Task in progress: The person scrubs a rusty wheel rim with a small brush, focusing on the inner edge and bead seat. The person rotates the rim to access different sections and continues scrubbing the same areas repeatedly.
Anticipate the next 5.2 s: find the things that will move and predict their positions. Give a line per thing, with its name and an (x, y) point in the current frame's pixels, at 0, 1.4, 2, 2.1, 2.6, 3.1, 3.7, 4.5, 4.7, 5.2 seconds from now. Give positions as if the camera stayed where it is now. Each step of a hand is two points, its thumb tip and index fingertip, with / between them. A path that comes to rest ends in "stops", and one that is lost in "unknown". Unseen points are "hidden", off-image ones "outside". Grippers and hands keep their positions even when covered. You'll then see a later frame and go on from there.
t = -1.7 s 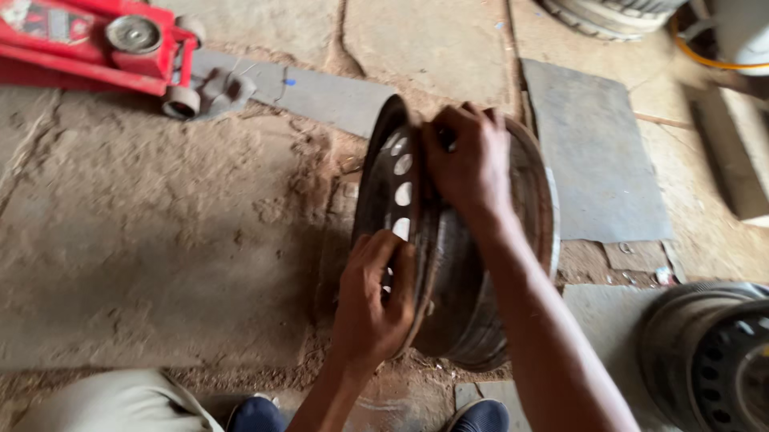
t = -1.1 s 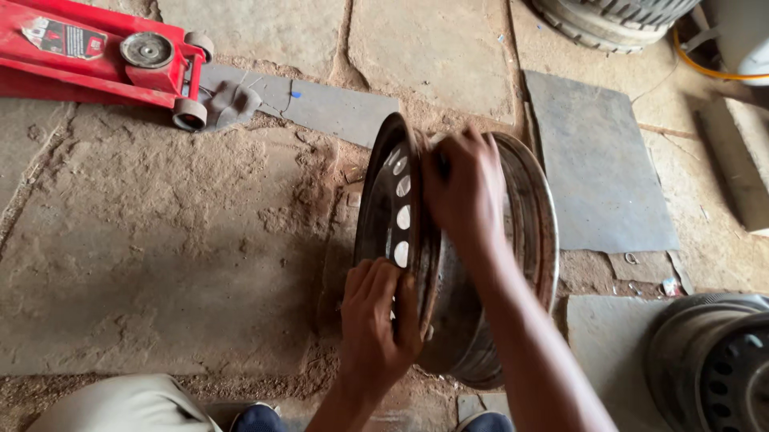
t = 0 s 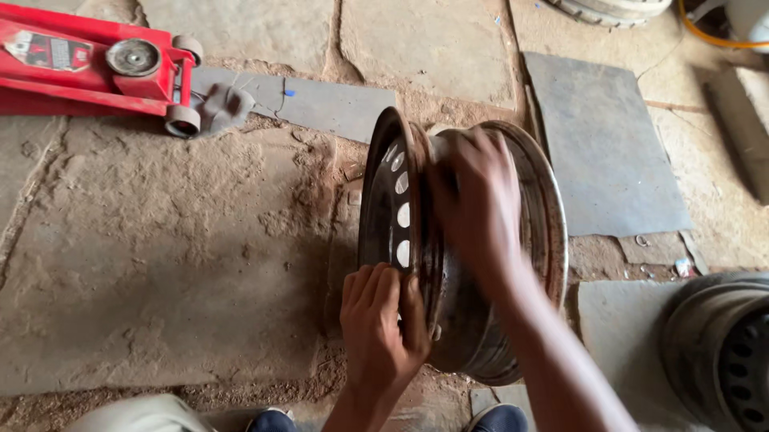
rusty steel wheel rim: (461, 244) (486, 223) (484, 228) (485, 234) (478, 234) (474, 232) (466, 226) (463, 232) (459, 224) (458, 228)
small scrubbing brush: hidden hidden hidden hidden (444, 164) (442, 172) (432, 166) (419, 158) hidden hidden
left hand: (413, 274)/(408, 296) (415, 254)/(410, 277) (418, 253)/(412, 281) (421, 251)/(415, 274) (418, 251)/(418, 262) (422, 245)/(416, 247) (412, 244)/(415, 260) (415, 244)/(412, 256) (414, 242)/(414, 254) (414, 252)/(418, 260)
right hand: (426, 157)/(434, 154) (461, 285)/(470, 247) (447, 242)/(455, 205) (459, 185)/(448, 179) (453, 184)/(446, 169) (450, 217)/(447, 184) (445, 273)/(435, 239) (428, 180)/(418, 163) (435, 291)/(427, 254) (426, 285)/(426, 245)

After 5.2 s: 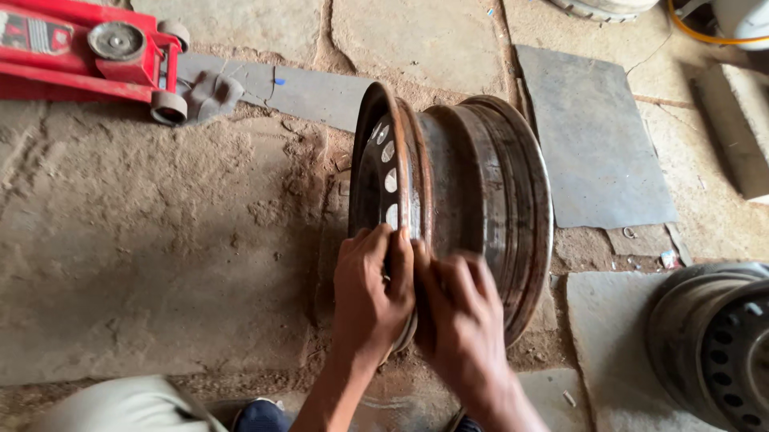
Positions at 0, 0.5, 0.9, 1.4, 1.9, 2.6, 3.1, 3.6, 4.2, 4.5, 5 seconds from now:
rusty steel wheel rim: (449, 218) (452, 224) (452, 234) (455, 236) (468, 241) (462, 222) (465, 221) (481, 224) (477, 227) (471, 217) (469, 225)
small scrubbing brush: hidden hidden (413, 125) (401, 160) (409, 159) (408, 238) hidden hidden (412, 139) hidden hidden
left hand: (405, 242)/(409, 251) (406, 253)/(409, 264) (422, 283)/(414, 273) (431, 304)/(421, 279) (412, 290)/(406, 291) (398, 286)/(404, 278) (392, 269)/(404, 270) (400, 252)/(405, 219) (391, 252)/(396, 218) (392, 261)/(389, 213) (390, 236)/(395, 200)
right hand: (416, 275)/(416, 234) (424, 268)/(425, 224) (427, 151)/(413, 140) (415, 191)/(403, 160) (421, 190)/(410, 162) (418, 261)/(412, 233) (424, 269)/(425, 242) (421, 227)/(420, 198) (414, 174)/(416, 153) (421, 233)/(420, 207) (402, 243)/(405, 215)

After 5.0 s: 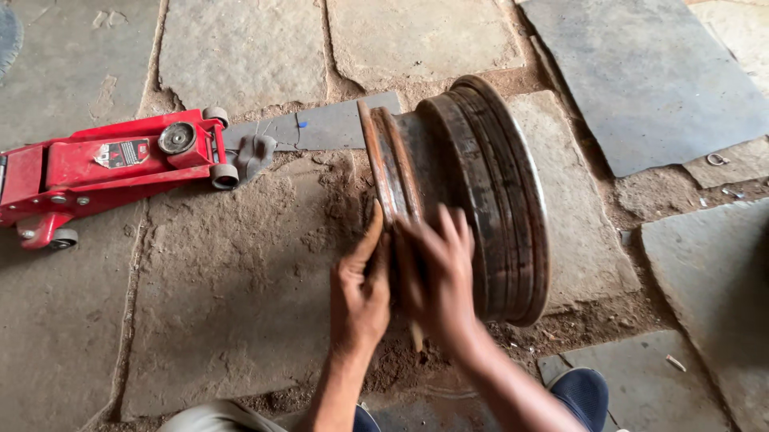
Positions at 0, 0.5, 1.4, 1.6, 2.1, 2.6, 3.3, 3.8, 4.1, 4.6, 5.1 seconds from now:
rusty steel wheel rim: (455, 206) (454, 204) (449, 207) (446, 212) (445, 218) (448, 218) (444, 223) (438, 227) (434, 229) (425, 232) (433, 232)
left hand: (385, 240)/(380, 207) (375, 208)/(380, 180) (380, 233)/(380, 198) (376, 239)/(369, 200) (386, 259)/(377, 215) (391, 277)/(381, 222) (416, 280)/(390, 228) (410, 272)/(380, 226) (413, 282)/(387, 241) (407, 276)/(386, 241) (416, 275)/(398, 239)
right hand: (401, 242)/(396, 217) (398, 211)/(388, 189) (390, 178)/(382, 183) (390, 188)/(383, 164) (386, 188)/(381, 190) (392, 220)/(377, 192) (384, 168)/(377, 161) (371, 162)/(361, 148) (385, 225)/(365, 209) (389, 210)/(373, 204) (371, 174)/(379, 168)

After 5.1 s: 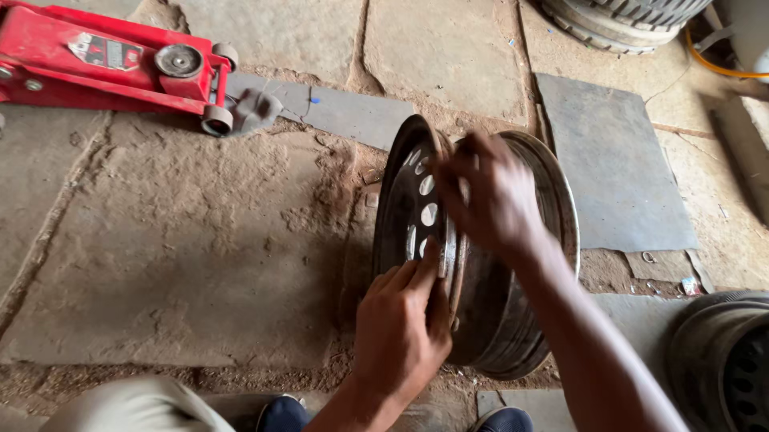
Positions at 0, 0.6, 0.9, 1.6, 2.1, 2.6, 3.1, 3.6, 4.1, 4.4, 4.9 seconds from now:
rusty steel wheel rim: (475, 250) (476, 250) (475, 245) (491, 246) (487, 250) (477, 247) (475, 250) (469, 240) (466, 240) (472, 251) (476, 256)
left hand: (444, 285)/(434, 244) (449, 290)/(434, 242) (443, 289)/(436, 246) (438, 260)/(425, 205) (434, 258)/(420, 203) (429, 240)/(422, 198) (434, 249)/(426, 197) (428, 243)/(419, 192) (423, 243)/(419, 199) (427, 242)/(421, 196) (430, 243)/(425, 201)
right hand: (432, 173)/(437, 169) (441, 161)/(438, 156) (454, 208)/(448, 194) (458, 179)/(444, 182) (449, 175)/(438, 178) (430, 132)/(446, 138) (451, 170)/(461, 179) (449, 191)/(454, 187) (439, 198)/(441, 199) (439, 166)/(442, 167) (432, 150)/(437, 151)

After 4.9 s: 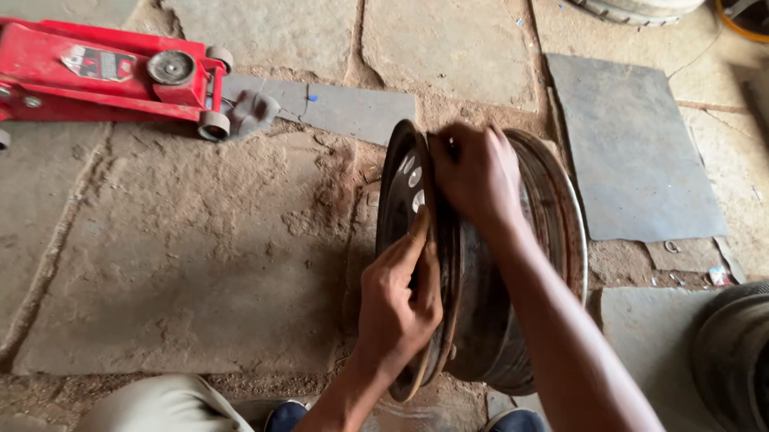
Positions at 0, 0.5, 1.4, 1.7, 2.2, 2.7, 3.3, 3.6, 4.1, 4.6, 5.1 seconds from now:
rusty steel wheel rim: (481, 259) (479, 240) (470, 237) (473, 239) (472, 239) (470, 240) (472, 242) (479, 254) (479, 246) (473, 248) (473, 253)
small scrubbing brush: hidden hidden hidden hidden hidden hidden hidden hidden (437, 151) (426, 135) (424, 132)
left hand: (432, 246)/(426, 202) (432, 219)/(424, 182) (429, 217)/(417, 182) (427, 237)/(418, 189) (427, 243)/(417, 190) (432, 247)/(421, 198) (430, 250)/(421, 199) (435, 239)/(428, 191) (434, 229)/(427, 181) (424, 235)/(420, 190) (429, 246)/(421, 197)
right hand: (433, 145)/(439, 146) (437, 137)/(451, 136) (448, 158)/(461, 161) (446, 247)/(453, 241) (446, 246)/(452, 240) (441, 211)/(450, 214) (447, 202)/(445, 204) (442, 182)/(445, 187) (438, 178)/(444, 177) (438, 159)/(440, 153) (437, 147)/(439, 142)

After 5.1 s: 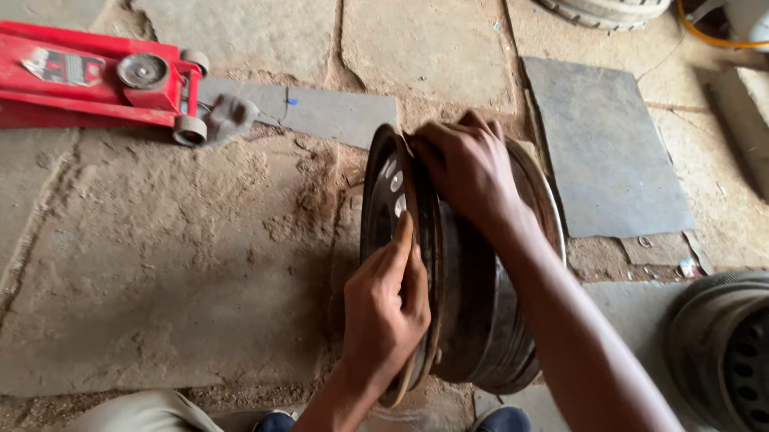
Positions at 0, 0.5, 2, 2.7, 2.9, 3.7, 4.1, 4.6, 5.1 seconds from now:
rusty steel wheel rim: (460, 262) (463, 257) (471, 251) (483, 253) (485, 255) (482, 262) (475, 260) (464, 266) (456, 277)
small scrubbing brush: (408, 144) (410, 143) (423, 143) (435, 241) (438, 271) hidden hidden hidden (401, 165)
left hand: (416, 257)/(407, 208) (417, 246)/(406, 194) (418, 217)/(413, 183) (426, 238)/(425, 188) (424, 243)/(422, 192) (403, 265)/(420, 216) (412, 289)/(418, 230) (425, 308)/(417, 233) (419, 297)/(409, 233)
right hand: (421, 158)/(423, 154) (417, 157)/(434, 175) (437, 174)/(436, 170) (444, 238)/(436, 220) (452, 310)/(450, 276) (439, 231)/(433, 204) (434, 215)/(427, 196) (423, 196)/(415, 177) (412, 185)/(405, 169)

